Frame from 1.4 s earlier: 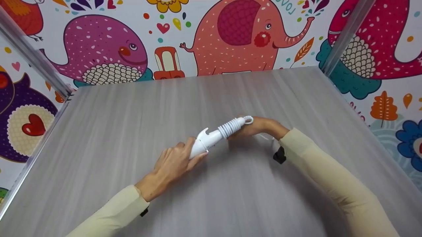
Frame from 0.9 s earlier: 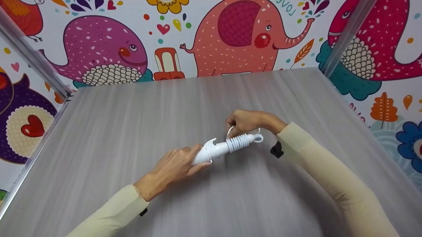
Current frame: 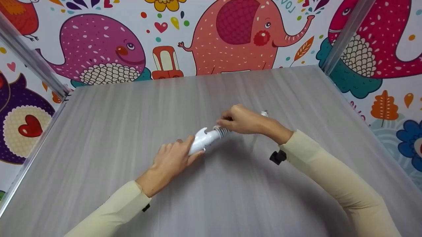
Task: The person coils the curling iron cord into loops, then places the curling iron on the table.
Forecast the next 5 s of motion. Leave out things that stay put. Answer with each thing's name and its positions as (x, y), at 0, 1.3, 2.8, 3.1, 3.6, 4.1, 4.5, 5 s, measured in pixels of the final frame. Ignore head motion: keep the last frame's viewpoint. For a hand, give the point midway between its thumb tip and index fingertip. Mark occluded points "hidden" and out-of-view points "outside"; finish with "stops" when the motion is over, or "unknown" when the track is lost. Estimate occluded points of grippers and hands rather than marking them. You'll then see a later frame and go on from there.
white curling iron with cord: (205, 140) (210, 140) (208, 144) (207, 139) (207, 138) (211, 146) (213, 153) (217, 161)
left hand: (197, 151) (202, 150) (202, 153) (201, 150) (200, 150) (205, 155) (208, 162) (210, 170)
right hand: (217, 131) (232, 140) (223, 140) (227, 144) (226, 153) (228, 156) (232, 153) (231, 154)

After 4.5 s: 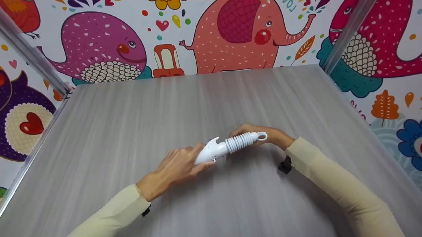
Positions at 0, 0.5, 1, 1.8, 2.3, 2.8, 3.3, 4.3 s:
white curling iron with cord: (214, 151) (218, 159) (219, 162) (218, 153) (215, 142) (215, 141) (216, 138) (212, 133)
left hand: (208, 160) (211, 168) (213, 170) (210, 159) (210, 148) (208, 146) (209, 142) (203, 140)
right hand: (232, 152) (232, 152) (228, 151) (222, 144) (223, 141) (224, 140) (227, 139) (229, 131)

